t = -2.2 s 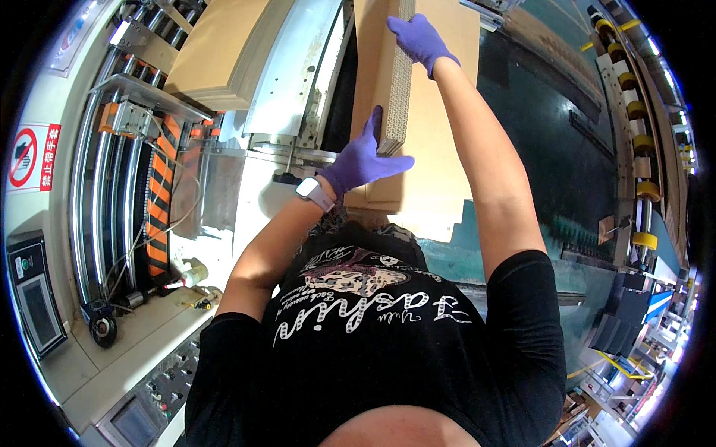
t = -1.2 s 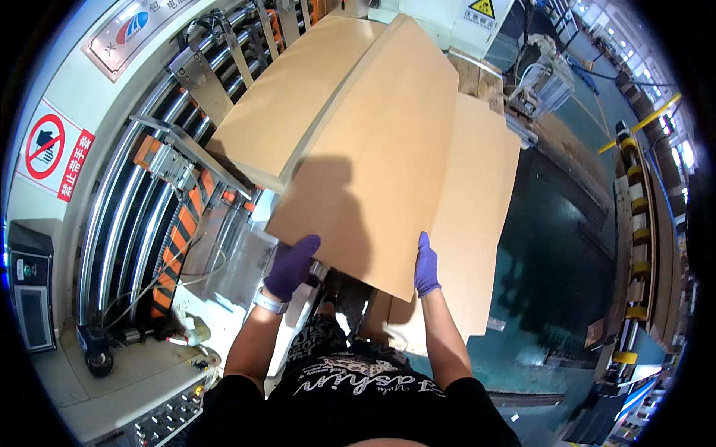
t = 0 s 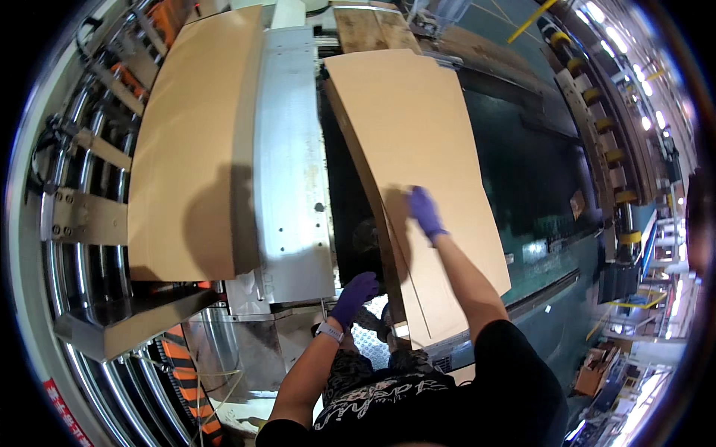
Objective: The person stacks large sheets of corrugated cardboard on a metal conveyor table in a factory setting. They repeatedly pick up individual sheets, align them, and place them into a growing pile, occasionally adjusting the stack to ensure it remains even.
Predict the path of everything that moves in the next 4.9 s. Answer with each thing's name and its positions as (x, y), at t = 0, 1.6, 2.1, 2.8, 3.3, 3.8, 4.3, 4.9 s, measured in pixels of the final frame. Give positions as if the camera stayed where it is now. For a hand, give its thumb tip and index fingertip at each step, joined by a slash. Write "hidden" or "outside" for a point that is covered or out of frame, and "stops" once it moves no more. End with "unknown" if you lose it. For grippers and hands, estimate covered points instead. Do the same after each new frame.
bundle of brown corrugated cardboard sheets: (416, 168) (402, 183) (403, 188) (421, 190) (393, 166) (389, 174) (400, 177) (418, 187)
left hand: (366, 281)/(370, 273) (375, 250)/(381, 256) (399, 258)/(388, 260) (427, 237)/(422, 234) (411, 306)/(409, 276) (428, 307)/(416, 267) (404, 299)/(416, 268) (414, 292)/(413, 269)
right hand: (400, 197)/(404, 192) (475, 253)/(483, 252) (478, 258)/(483, 258) (506, 215)/(507, 207) (473, 204)/(471, 197) (462, 203)/(461, 188) (445, 193)/(449, 187) (489, 206)/(491, 200)

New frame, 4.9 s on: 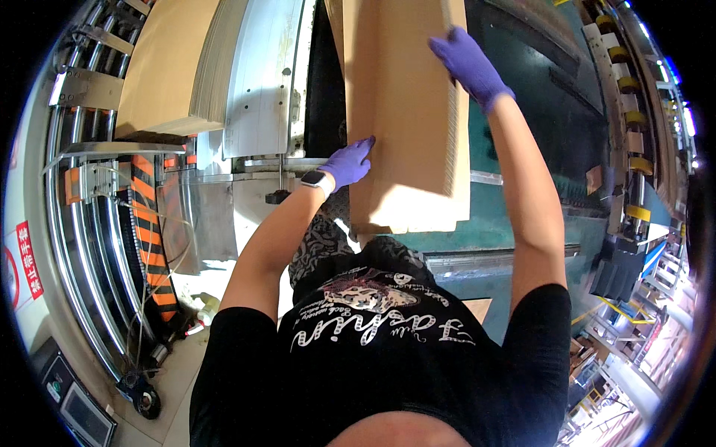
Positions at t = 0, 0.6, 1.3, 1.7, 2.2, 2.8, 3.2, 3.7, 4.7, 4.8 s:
bundle of brown corrugated cardboard sheets: (412, 84) (443, 90) (446, 84) (443, 83) (438, 71) (443, 61) (444, 66) (446, 65) (384, 44) (407, 66)
left hand: (368, 159)/(371, 135) (433, 125)/(413, 95) (429, 135)/(412, 104) (420, 79)/(400, 57) (427, 78)/(403, 52) (425, 56)/(402, 38) (434, 67)/(407, 42) (432, 61)/(406, 40) (409, 60)/(397, 53) (431, 68)/(425, 62)
right hand: (433, 45)/(443, 49) (504, 130)/(504, 123) (500, 137)/(503, 127) (505, 86)/(505, 76) (500, 87)/(502, 76) (509, 80)/(502, 72) (504, 82)/(506, 74) (502, 67)/(502, 62) (403, 107)/(406, 88) (402, 120)/(403, 96)

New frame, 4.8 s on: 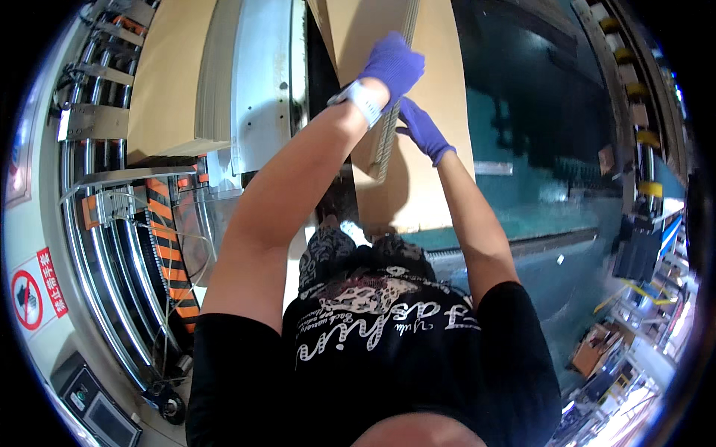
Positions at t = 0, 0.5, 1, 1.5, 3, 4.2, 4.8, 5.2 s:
bundle of brown corrugated cardboard sheets: (389, 67) (395, 71) (382, 64) (391, 55) (218, 34) (180, 68) (166, 58) (166, 58)
bundle of brown corrugated cardboard sheets: (436, 89) (436, 89) (436, 89) (436, 89) (436, 89) (436, 89) (402, 45) (512, 31)
left hand: (411, 66)/(404, 61) (430, 58)/(414, 51) (417, 48)/(401, 46) (422, 49)/(407, 54) (155, 89)/(150, 89) (217, 148)/(213, 144) (364, 168)/(364, 171) (353, 144)/(350, 142)
right hand: (395, 120)/(393, 96) (391, 155)/(389, 132) (363, 165)/(383, 119) (367, 167)/(380, 119) (306, 75)/(313, 93) (199, 93)/(214, 81) (459, 157)/(468, 166) (445, 148)/(446, 161)

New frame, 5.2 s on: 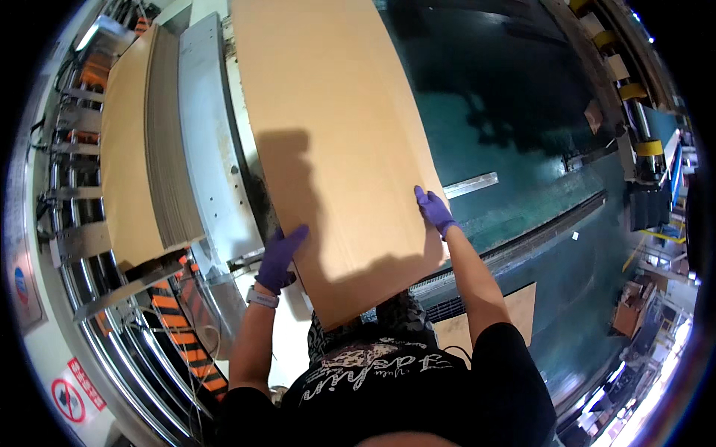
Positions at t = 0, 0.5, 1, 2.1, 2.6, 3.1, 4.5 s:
bundle of brown corrugated cardboard sheets: (336, 145) (380, 170) (407, 180) (365, 165) (163, 320) outside (118, 192)
left hand: (304, 228)/(303, 223) (411, 181)/(369, 171) (433, 173)/(394, 159) (392, 184)/(354, 186) outside/(103, 415) (225, 310)/(219, 298) (125, 278)/(129, 260)
right hand: (413, 189)/(420, 199) (397, 190)/(394, 186) (404, 267)/(410, 226) (425, 212)/(428, 187) (278, 211)/(241, 123) unknown

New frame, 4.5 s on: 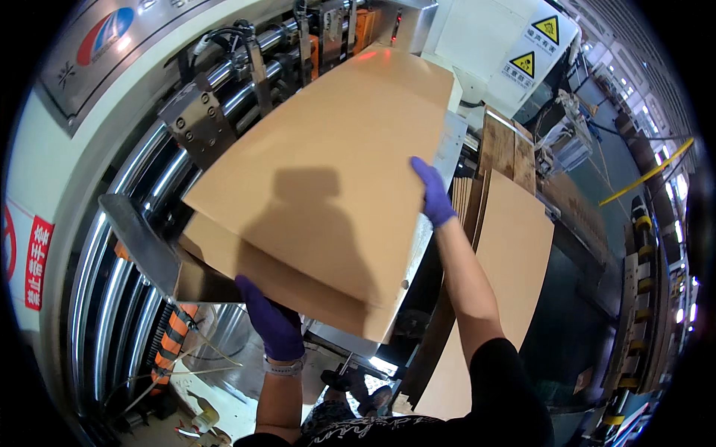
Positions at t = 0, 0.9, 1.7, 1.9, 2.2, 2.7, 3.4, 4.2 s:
bundle of brown corrugated cardboard sheets: (330, 179) (334, 158) (341, 157) stops
bundle of brown corrugated cardboard sheets: (509, 263) (509, 263) (509, 263) (509, 263) (519, 330) (528, 356) (528, 408) (525, 409)
left hand: (260, 280)/(275, 259) (302, 265)/(301, 252) (291, 306)/(296, 306) (378, 378)/(381, 369) (422, 384)/(414, 378) (419, 378)/(412, 373) (520, 420)/(513, 386) (516, 419)/(506, 391)
right hand: (424, 172)/(417, 167) (410, 164)/(414, 166) (432, 245)/(438, 235) (494, 339)/(499, 338) (485, 388)/(488, 391) (479, 383)/(476, 389) (470, 408)/(469, 399) (447, 425)/(464, 403)

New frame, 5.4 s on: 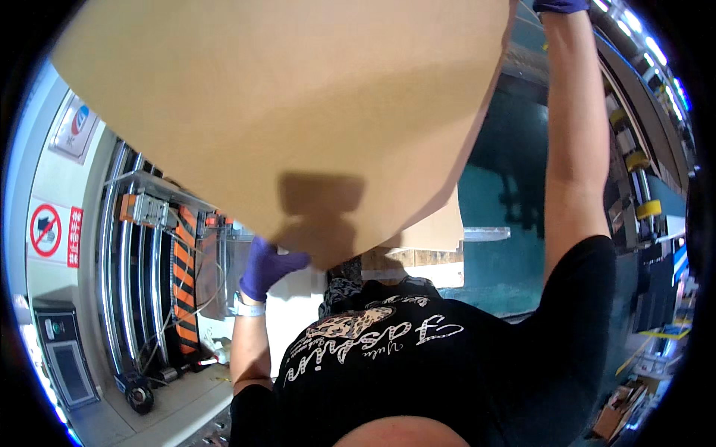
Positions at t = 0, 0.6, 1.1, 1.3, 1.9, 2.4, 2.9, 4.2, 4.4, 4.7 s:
bundle of brown corrugated cardboard sheets: (313, 106) (368, 167) (411, 155) (400, 159) (396, 152) (384, 119) (349, 127) (225, 97) stops
left hand: (293, 244)/(271, 213) (345, 203)/(328, 188) (421, 129)/(405, 124) (417, 124)/(403, 121) (415, 120)/(393, 115) (397, 165)/(364, 144) (317, 146)/(307, 141) (284, 212)/(295, 214) (316, 214)/(323, 218) (363, 222)/(366, 228)

